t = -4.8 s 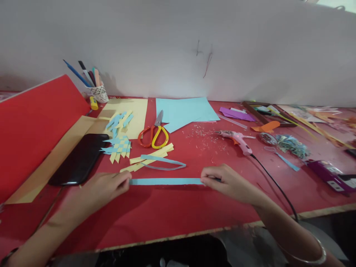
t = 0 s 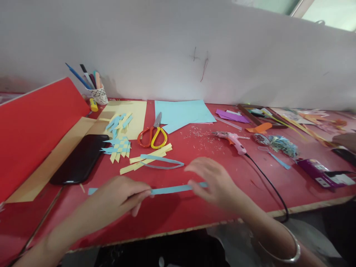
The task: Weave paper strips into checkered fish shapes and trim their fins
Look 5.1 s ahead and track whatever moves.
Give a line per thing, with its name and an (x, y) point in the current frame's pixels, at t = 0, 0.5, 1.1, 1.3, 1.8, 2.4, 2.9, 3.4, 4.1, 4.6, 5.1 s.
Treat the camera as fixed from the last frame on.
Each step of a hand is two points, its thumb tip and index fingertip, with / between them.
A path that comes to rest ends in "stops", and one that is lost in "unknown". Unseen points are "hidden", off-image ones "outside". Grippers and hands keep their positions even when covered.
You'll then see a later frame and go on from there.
long light blue paper strip: (157, 191) (165, 191) (169, 163) (160, 156) (154, 183) (170, 183) (177, 198) (173, 199) (177, 201) (172, 201) (171, 199)
V-shaped light blue paper strip: (168, 162) (168, 162) (168, 162) (168, 162) (163, 163) (178, 141) (166, 145) stops
left hand: (146, 191)/(133, 211) (160, 188)/(154, 198) (115, 171)/(110, 181) (143, 174)/(151, 165) (145, 146)/(153, 150) (173, 152)/(174, 159) (185, 171)/(187, 176) (183, 170)/(188, 177) (166, 151)/(165, 159) (167, 152)/(165, 162) (168, 151)/(165, 162)
right hand: (193, 179)/(191, 179) (174, 192)/(183, 199) (201, 177)/(205, 188) (187, 179)/(186, 189) (177, 168)/(172, 169) (188, 151)/(187, 152) (168, 145)/(167, 151) (175, 140)/(171, 151) (163, 162)/(174, 170) (167, 156)/(173, 168) (168, 155)/(172, 167)

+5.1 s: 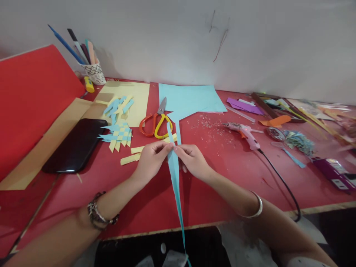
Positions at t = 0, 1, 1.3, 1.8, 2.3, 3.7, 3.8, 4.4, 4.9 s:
long light blue paper strip: (178, 197) (178, 199) (179, 199) (180, 200) (176, 196) (169, 190) (169, 185) (172, 182) (175, 176)
left hand: (175, 144)/(171, 155) (172, 142)/(169, 156) (178, 148)/(176, 161) (172, 143)/(167, 158) (175, 146)/(174, 164) (177, 147)/(177, 164) (173, 145)/(171, 161) (179, 148)/(179, 164) (180, 149)/(178, 165)
right hand: (175, 147)/(179, 161) (176, 146)/(178, 160) (178, 142)/(180, 155) (178, 145)/(182, 158) (176, 147)/(181, 160) (177, 146)/(183, 161) (178, 146)/(184, 161) (176, 145)/(182, 161) (180, 141)/(185, 156)

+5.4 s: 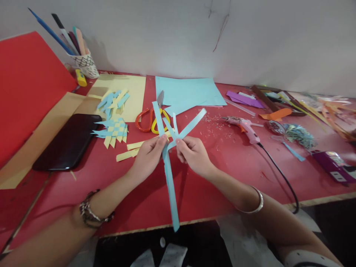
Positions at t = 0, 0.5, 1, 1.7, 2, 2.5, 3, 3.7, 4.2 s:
long light blue paper strip: (168, 168) (168, 167) (171, 164) (168, 160) (168, 155) (173, 152) (166, 141) (166, 134) (166, 127)
left hand: (170, 135)/(167, 154) (170, 141)/(164, 159) (173, 144)/(165, 160) (173, 143)/(171, 162) (168, 139)/(162, 157) (174, 145)/(164, 160) (168, 141)/(161, 156) (168, 140)/(164, 158) (171, 143)/(162, 160)

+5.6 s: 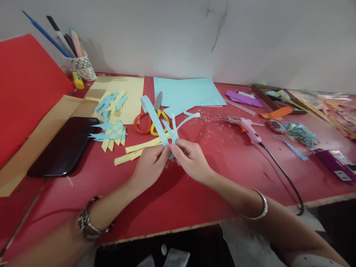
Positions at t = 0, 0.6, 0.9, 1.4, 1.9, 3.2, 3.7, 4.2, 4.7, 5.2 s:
long light blue paper strip: (155, 120) (155, 117) (144, 116) (175, 135) (177, 158) (183, 154) (174, 150) stops
narrow light blue paper strip: (189, 118) (187, 112) (194, 115) (215, 141) stops
left hand: (172, 145)/(166, 165) (172, 144)/(169, 161) (165, 140)/(163, 157) (178, 167)/(166, 183) (177, 185)/(166, 192) (168, 163)/(160, 175) (169, 152)/(170, 148) (169, 147)/(172, 151) (173, 152)/(175, 155) (172, 152)/(174, 156)
right hand: (171, 145)/(181, 158) (175, 142)/(182, 158) (189, 136)/(196, 153) (218, 158)/(222, 163) (182, 154)/(167, 157) (196, 144)/(195, 145) (178, 158)/(187, 165) (177, 157)/(187, 166) (179, 156)/(192, 163) (178, 156)/(191, 162)

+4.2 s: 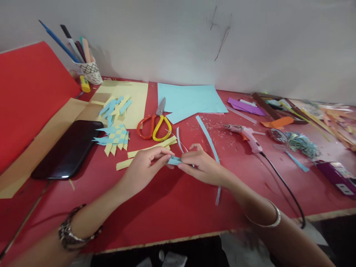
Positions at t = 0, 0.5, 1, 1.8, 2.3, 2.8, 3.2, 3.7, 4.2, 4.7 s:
long light blue paper strip: (175, 161) (177, 160) (176, 159) (173, 142) (174, 134) (182, 135) (183, 160) (177, 170) (153, 154) (151, 160)
narrow light blue paper strip: (215, 153) (215, 153) (215, 153) (215, 153) (215, 153) (215, 153) (215, 153) (215, 153) (215, 151) (199, 158)
left hand: (172, 155)/(174, 159) (175, 160)/(176, 163) (174, 159)/(175, 163) (150, 137)/(152, 142) (147, 133)/(149, 135) (143, 132)/(147, 135) (171, 157)/(179, 141) (163, 175)/(157, 192) (146, 155)/(150, 140) (186, 180)/(185, 131)
right hand: (178, 165)/(188, 174) (180, 164)/(193, 171) (180, 164)/(192, 170) (191, 148)/(190, 152) (200, 133)/(197, 138) (203, 132)/(207, 141) (193, 156)/(191, 165) (204, 154)/(202, 161) (216, 155)/(213, 159) (219, 174)/(224, 177)

